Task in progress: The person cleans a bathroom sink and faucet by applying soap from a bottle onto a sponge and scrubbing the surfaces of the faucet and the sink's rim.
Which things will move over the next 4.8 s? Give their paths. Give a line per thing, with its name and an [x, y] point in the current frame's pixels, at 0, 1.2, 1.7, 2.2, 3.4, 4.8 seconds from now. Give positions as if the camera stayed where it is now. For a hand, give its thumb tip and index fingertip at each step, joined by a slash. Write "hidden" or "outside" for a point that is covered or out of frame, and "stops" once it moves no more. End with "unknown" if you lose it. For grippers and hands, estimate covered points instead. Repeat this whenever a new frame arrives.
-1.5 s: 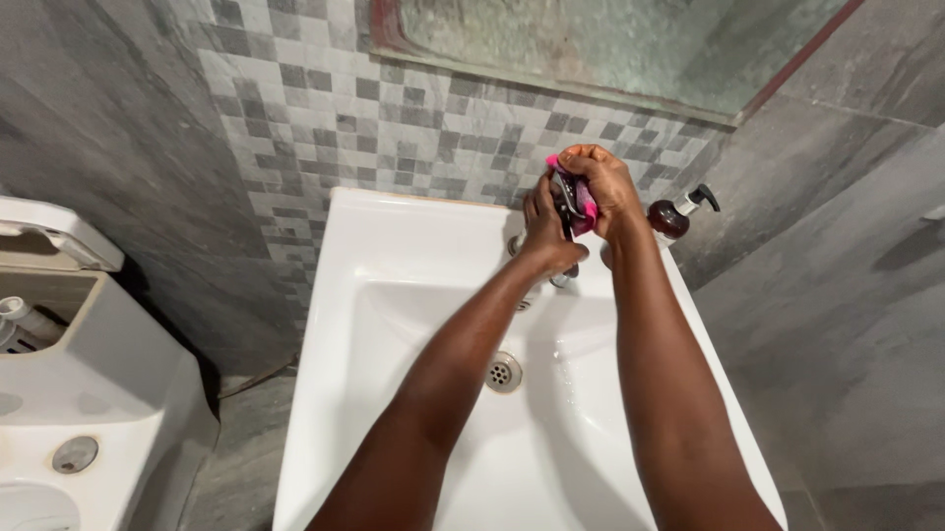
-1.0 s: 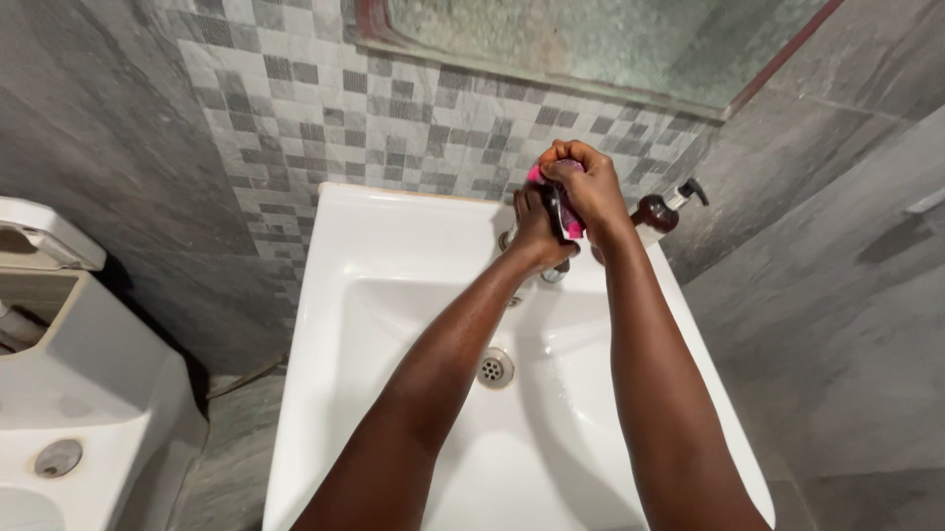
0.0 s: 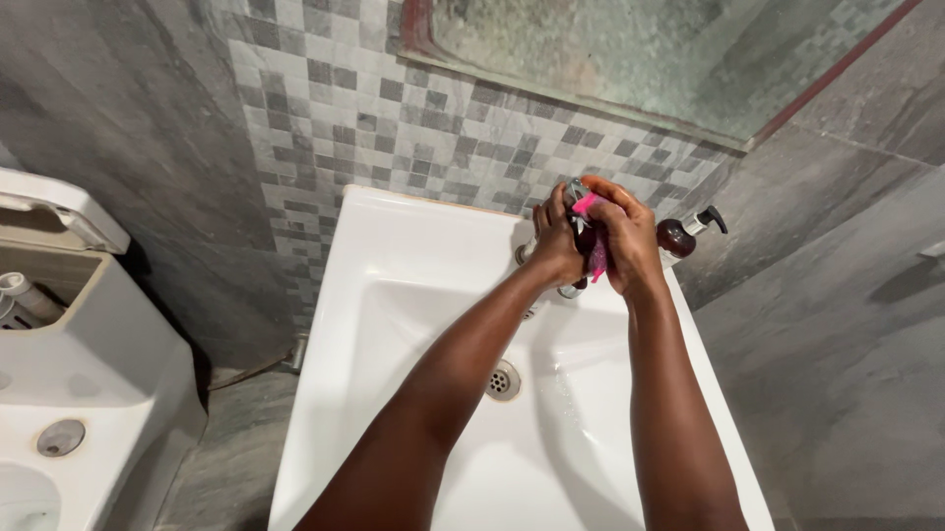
pink scrubbing sponge: [594, 243] [604, 247] [592, 241] [588, 275] [585, 283] [596, 268]
left hand: [606, 264]/[557, 182] [587, 283]/[546, 184] [572, 297]/[548, 192] [565, 278]/[563, 237] [565, 224]/[565, 207] [567, 258]/[554, 220]
right hand: [592, 205]/[585, 181] [599, 242]/[610, 194] [577, 248]/[613, 201] [568, 251]/[568, 246] [565, 244]/[583, 232] [581, 243]/[598, 224]

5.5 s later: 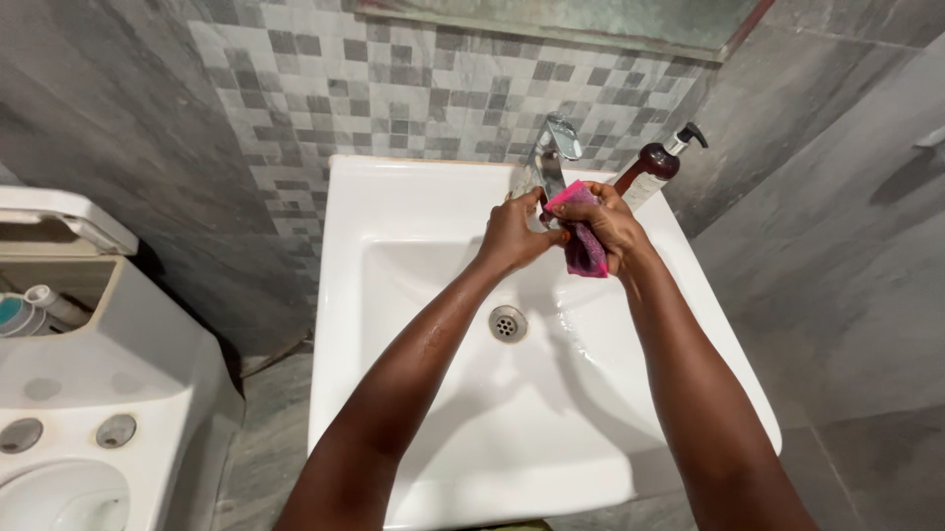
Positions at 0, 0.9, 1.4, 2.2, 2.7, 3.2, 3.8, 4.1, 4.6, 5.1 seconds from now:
pink scrubbing sponge: [580, 233] [572, 200] [573, 194] [583, 226] [574, 200] [571, 190] [579, 240] [575, 231] [567, 206] [557, 203]
left hand: [569, 238]/[539, 191] [578, 231]/[542, 193] [578, 235]/[549, 197] [589, 245]/[529, 170] [576, 229]/[553, 180] [601, 232]/[528, 163] [560, 195]/[546, 164] [549, 197]/[549, 190] [545, 166]/[536, 162] [535, 167]/[535, 171]
right hand: [560, 207]/[577, 190] [555, 167]/[572, 167] [550, 163]/[576, 153] [559, 191]/[567, 188] [543, 164]/[544, 158] [546, 157]/[557, 142] [566, 190]/[565, 190] [567, 237]/[571, 188] [570, 174]/[573, 170] [553, 166]/[564, 159]

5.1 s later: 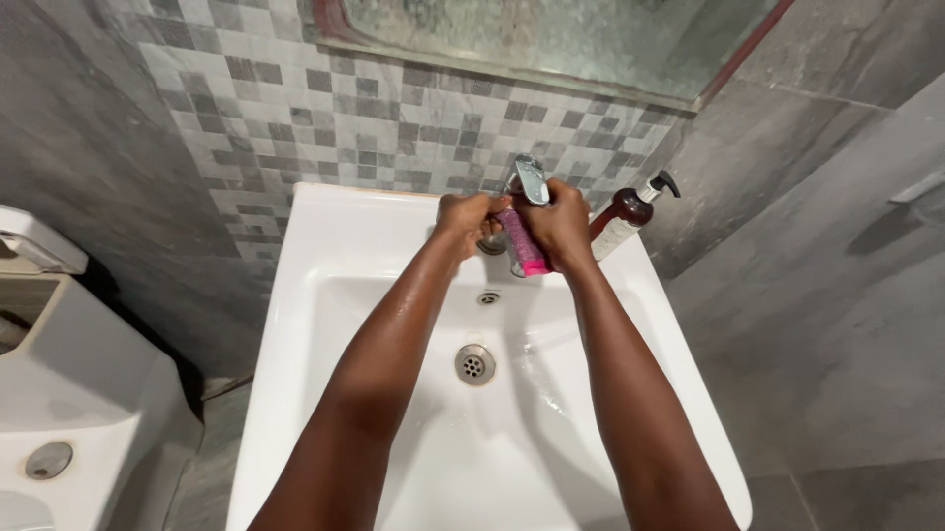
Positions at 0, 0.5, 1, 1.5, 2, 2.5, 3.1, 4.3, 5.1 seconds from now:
pink scrubbing sponge: [524, 240] [521, 235] [526, 242] [531, 243] [535, 235] [524, 220] [534, 243] stops
left hand: [504, 202]/[504, 207] [502, 192]/[499, 194] [507, 200]/[504, 199] [508, 202]/[503, 198] [505, 195]/[505, 187] [499, 176]/[500, 171] [507, 205]/[500, 200] [497, 198]/[499, 199] [500, 194]/[496, 197]
right hand: [520, 204]/[532, 197] [518, 195]/[529, 191] [526, 197]/[537, 205] [529, 202]/[540, 199] [525, 193]/[563, 155] [508, 178]/[545, 167] [530, 210]/[523, 195] [527, 196]/[509, 184] [525, 188]/[509, 177]

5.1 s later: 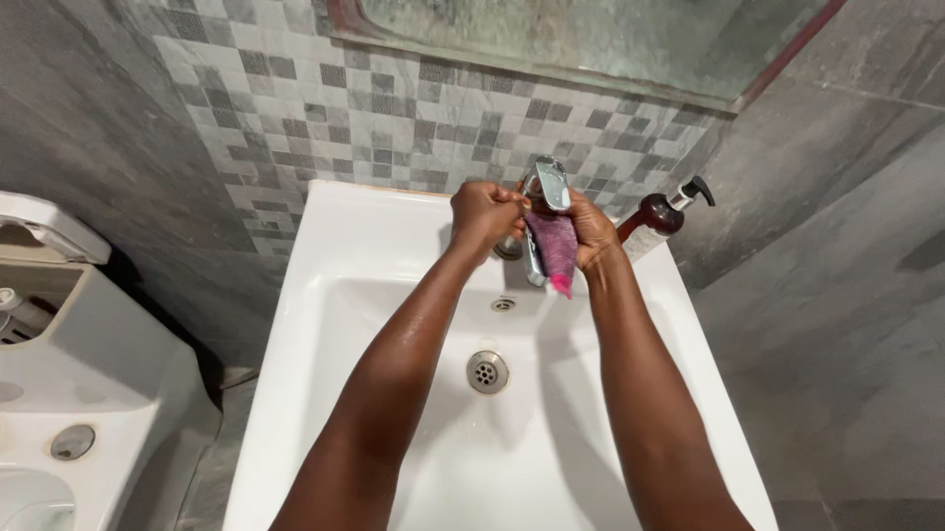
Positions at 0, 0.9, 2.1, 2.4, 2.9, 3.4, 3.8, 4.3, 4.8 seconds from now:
pink scrubbing sponge: [555, 248] [543, 258] [541, 261] [557, 260] [557, 279] [555, 259] [570, 269] [567, 287] [544, 299]
left hand: [520, 201]/[516, 204] [506, 215]/[508, 213] [503, 212]/[507, 216] [530, 208]/[524, 205] [552, 240]/[512, 207] [552, 263]/[530, 223] [556, 270]/[525, 212] [572, 295]/[531, 209] [595, 217]/[544, 160]
right hand: [546, 196]/[530, 184] [527, 207]/[533, 190] [514, 206]/[521, 195] [560, 203]/[542, 181] [572, 245]/[558, 233] [557, 227]/[549, 220] [559, 233]/[564, 227] [566, 246]/[566, 247] [556, 240]/[529, 245]

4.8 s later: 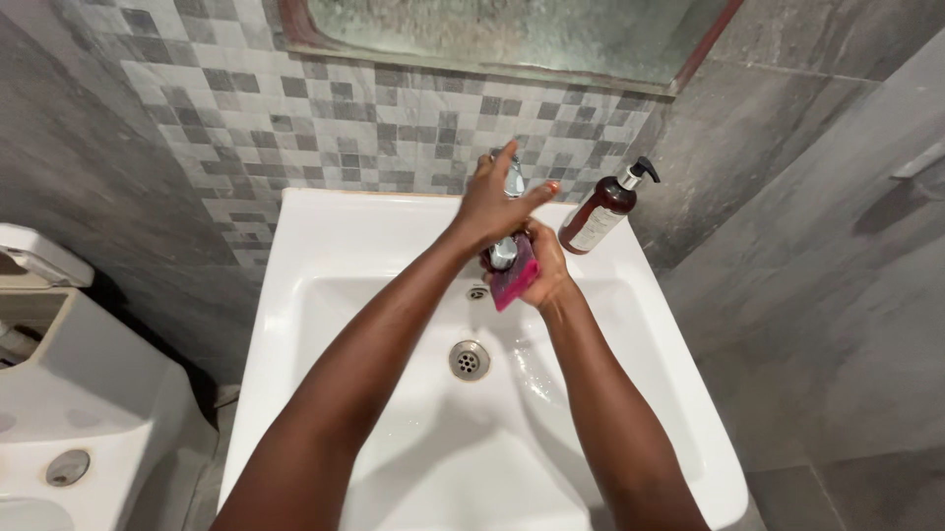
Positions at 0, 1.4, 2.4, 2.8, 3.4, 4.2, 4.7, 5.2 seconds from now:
pink scrubbing sponge: [515, 276] [510, 267] [529, 254] [521, 260] [516, 256] [508, 253] [530, 244] [546, 260]
left hand: [552, 193]/[503, 145] [530, 178]/[492, 120] [534, 182]/[492, 163] [534, 168]/[486, 146] [536, 164]/[483, 144] [544, 172]/[491, 153] [547, 176]/[498, 161] [480, 248]/[477, 211]
right hand: [522, 219]/[497, 227] [495, 228]/[496, 239] [507, 234]/[527, 223] [498, 231]/[506, 222] [504, 223]/[498, 212] [511, 204]/[506, 187] [503, 206]/[522, 187] [563, 221]/[552, 210]

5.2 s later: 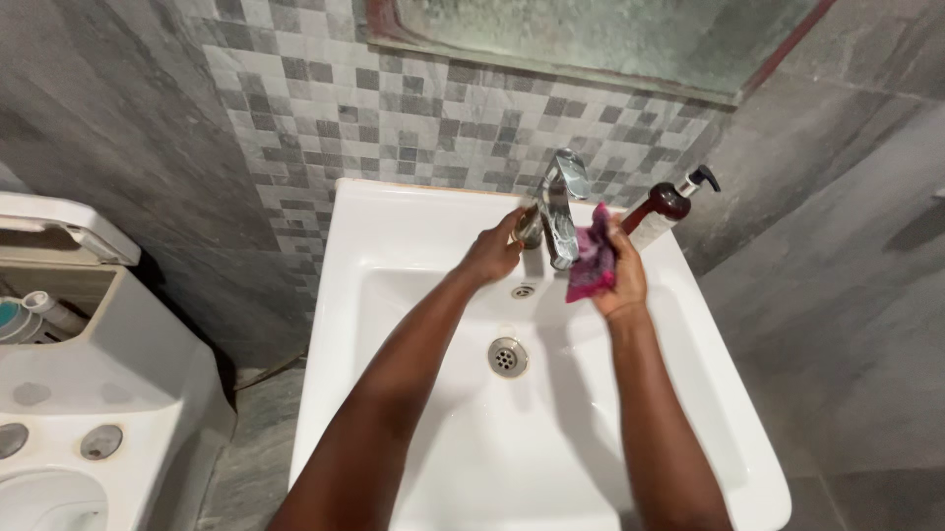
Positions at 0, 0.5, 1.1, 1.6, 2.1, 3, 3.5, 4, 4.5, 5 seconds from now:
pink scrubbing sponge: [592, 260] [553, 267] [541, 245] [528, 217] [527, 227] [542, 163] [532, 198] [523, 199] [523, 191] [540, 171]
left hand: [521, 244]/[520, 208] [555, 294]/[544, 235] [537, 259]/[541, 220] [520, 226]/[526, 203] [522, 236]/[522, 182] [537, 235]/[515, 168] [546, 266]/[515, 186] [549, 252]/[503, 159] [552, 247]/[489, 148] [551, 262]/[522, 171]
right hand: [613, 222]/[600, 211] [585, 232]/[590, 217] [585, 225]/[574, 212] [542, 219]/[575, 189] [552, 249]/[551, 239] [593, 150]/[580, 152] [579, 175]/[548, 192] [577, 147]/[528, 189] [582, 122]/[524, 155] [646, 161]/[567, 166]

